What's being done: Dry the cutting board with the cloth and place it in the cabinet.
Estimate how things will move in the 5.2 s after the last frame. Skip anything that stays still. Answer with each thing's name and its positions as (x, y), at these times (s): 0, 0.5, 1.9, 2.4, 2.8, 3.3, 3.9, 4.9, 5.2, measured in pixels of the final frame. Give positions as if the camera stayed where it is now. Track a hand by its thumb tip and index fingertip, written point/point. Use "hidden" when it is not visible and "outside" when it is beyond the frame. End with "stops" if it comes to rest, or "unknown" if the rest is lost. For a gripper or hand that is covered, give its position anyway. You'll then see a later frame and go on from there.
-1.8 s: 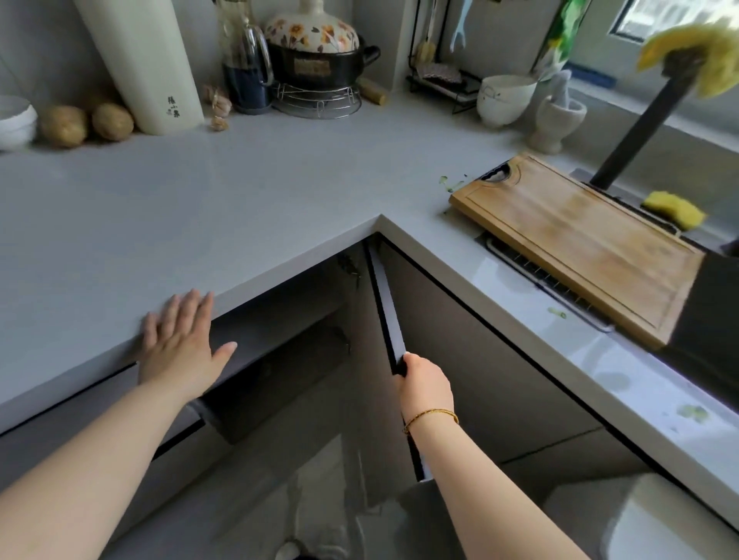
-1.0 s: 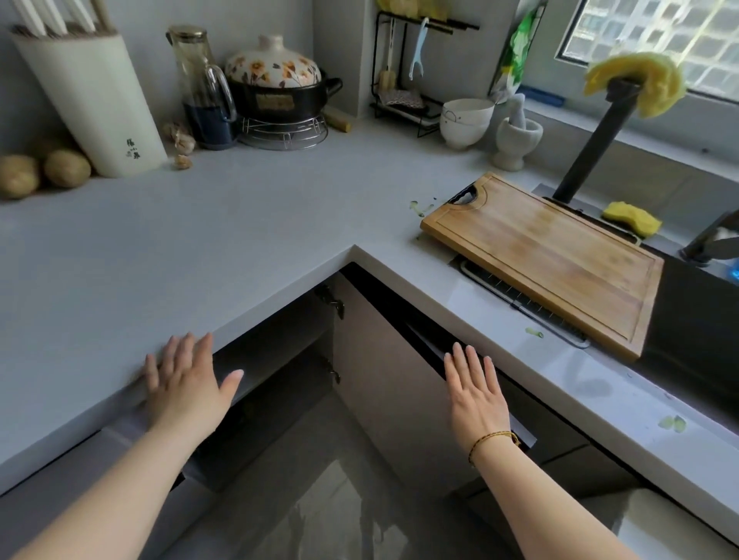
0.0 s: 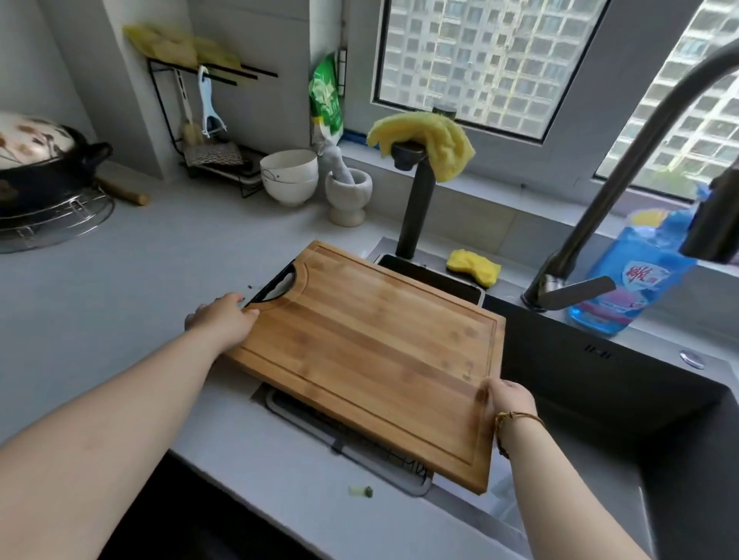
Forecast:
wooden cutting board: (372, 350) (376, 344) hidden hidden hidden outside outside outside outside
left hand: (253, 303)/(236, 292) (276, 301)/(254, 308) unknown
right hand: (484, 382)/(483, 383) (488, 365)/(486, 367) outside unknown

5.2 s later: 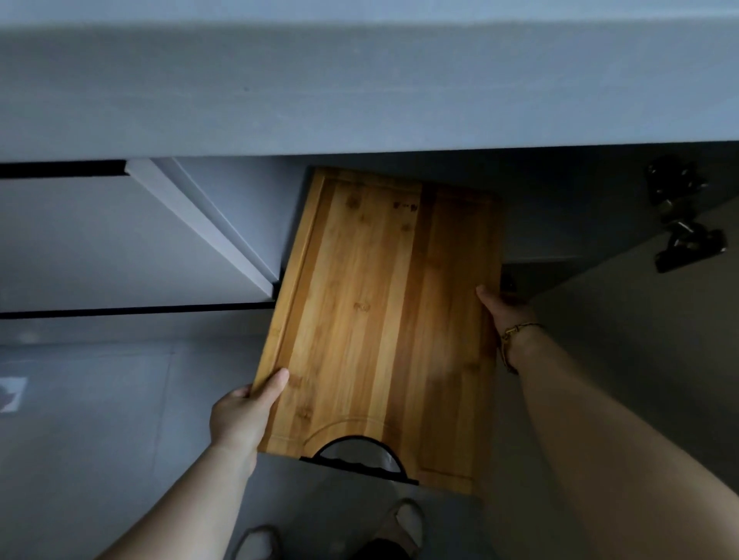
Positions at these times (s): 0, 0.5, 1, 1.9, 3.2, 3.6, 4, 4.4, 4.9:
wooden cutting board: (383, 323) (399, 274) (396, 244) (380, 225) (380, 225) (380, 225) hidden hidden hidden
grey cabinet door: (652, 358) (652, 358) (652, 358) (652, 358) hidden hidden hidden (528, 245) (282, 220)
left hand: (286, 365)/(279, 382) (309, 323)/(301, 346) (306, 330)/(335, 337) (328, 266)/(327, 265) unknown
right hand: (475, 280)/(485, 292) (475, 407)/(460, 400) (470, 323)/(453, 325) (524, 241)/(482, 263) unknown

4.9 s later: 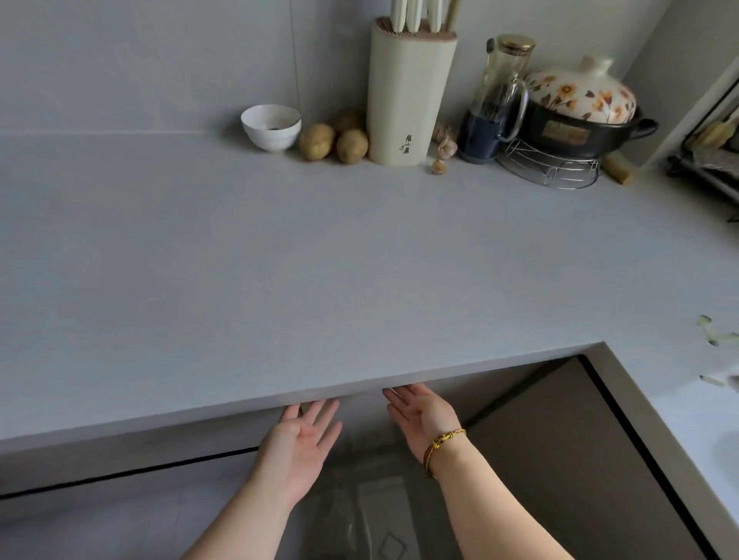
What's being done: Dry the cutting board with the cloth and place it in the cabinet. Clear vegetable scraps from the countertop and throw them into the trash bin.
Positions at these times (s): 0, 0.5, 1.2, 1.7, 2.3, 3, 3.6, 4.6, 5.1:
grey cabinet door: (375, 418) (410, 408) hidden hidden hidden hidden hidden hidden hidden
green vegetable scraps: (716, 337) (716, 337) (716, 337) outside (694, 325) (621, 299) (671, 310) (657, 302) (637, 283)
left hand: (313, 437)/(309, 385) (415, 433)/(436, 414) (661, 325)/(662, 300) (690, 323)/(678, 334) (709, 300)/(735, 312) (651, 275)/(670, 279) (683, 276)/(714, 289) (708, 286)/(709, 290) (669, 267)/(676, 263)
right hand: (406, 413)/(394, 377) (473, 413)/(464, 396) outside outside (725, 310)/(728, 296) (727, 334)/(721, 331) (708, 279)/(686, 285) (705, 299)/(738, 284) (718, 320)/(717, 316)

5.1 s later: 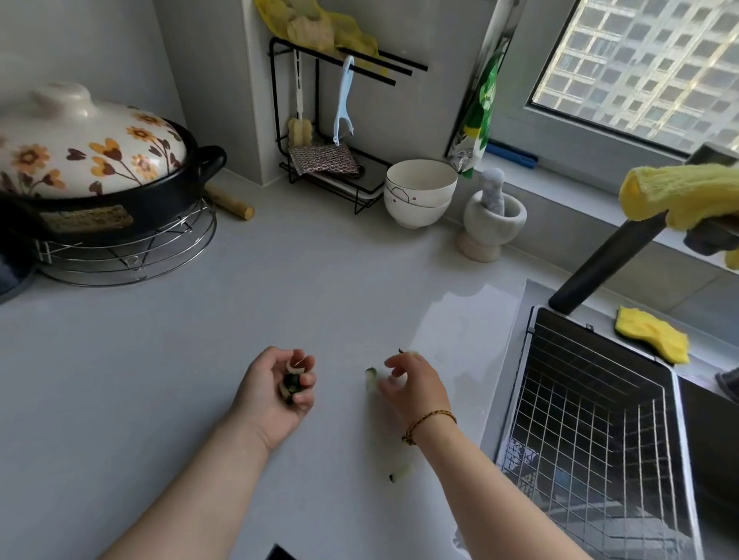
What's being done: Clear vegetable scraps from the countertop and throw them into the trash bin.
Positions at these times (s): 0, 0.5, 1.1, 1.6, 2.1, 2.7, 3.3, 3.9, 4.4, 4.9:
green vegetable scraps: (291, 383) (285, 392) (281, 401) (292, 415) (291, 422) (361, 424) (330, 416) (341, 444) (336, 429) (325, 414)
left hand: (302, 358)/(302, 357) (294, 364)/(301, 357) (291, 374)/(300, 366) (304, 389)/(313, 383) (302, 396)/(312, 389) (361, 387)/(381, 386) (337, 378)/(347, 383) (348, 400)/(362, 409) (343, 388)/(355, 395) (330, 374)/(352, 377)
right hand: (380, 372)/(380, 357) (379, 356)/(380, 357) (412, 350)/(408, 356) (418, 389)/(423, 391) (415, 387)/(421, 394) (377, 392)/(366, 403) (397, 435)/(392, 419) (382, 424)/(384, 430) (420, 383)/(425, 370) (412, 382)/(406, 385)

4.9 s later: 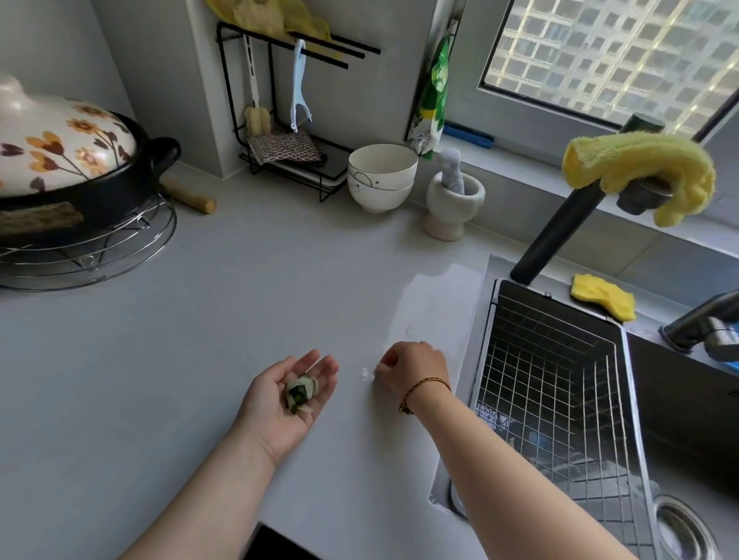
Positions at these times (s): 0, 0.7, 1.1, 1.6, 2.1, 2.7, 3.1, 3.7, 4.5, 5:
green vegetable scraps: (299, 394) (380, 404) (503, 528) outside outside outside outside outside outside outside
left hand: (302, 356)/(323, 356) (388, 371)/(405, 376) (512, 478)/(546, 512) outside outside outside outside outside outside outside
right hand: (383, 358)/(379, 361) (430, 363)/(428, 359) outside outside outside outside outside outside outside outside

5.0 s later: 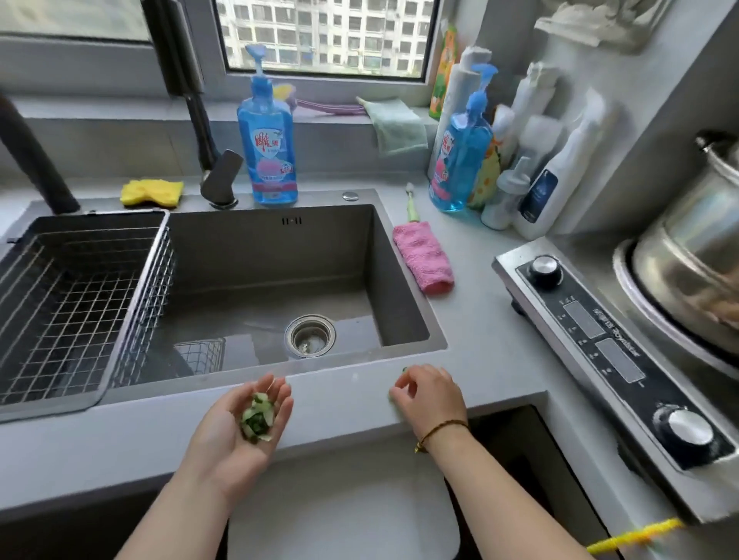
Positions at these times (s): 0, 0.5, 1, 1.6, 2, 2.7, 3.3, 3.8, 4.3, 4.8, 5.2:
green vegetable scraps: (257, 417) (259, 425) (261, 431) (327, 419) (279, 480) outside outside outside hidden hidden hidden
white trash bin lid: (341, 508) (341, 508) (341, 508) (341, 508) (341, 508) (341, 508) (342, 537) (340, 490) (338, 472) (347, 518) (344, 537)
left hand: (263, 378)/(278, 375) (263, 385)/(280, 383) (266, 392)/(283, 390) (330, 382)/(349, 383) (290, 427)/(294, 439) outside outside outside (286, 520)/(303, 502) outside outside
right hand: (393, 376)/(392, 379) (411, 360)/(417, 368) (408, 358)/(406, 364) (342, 384)/(348, 394) (382, 446)/(393, 473) outside outside (354, 493)/(350, 515) (351, 469)/(352, 486) outside outside

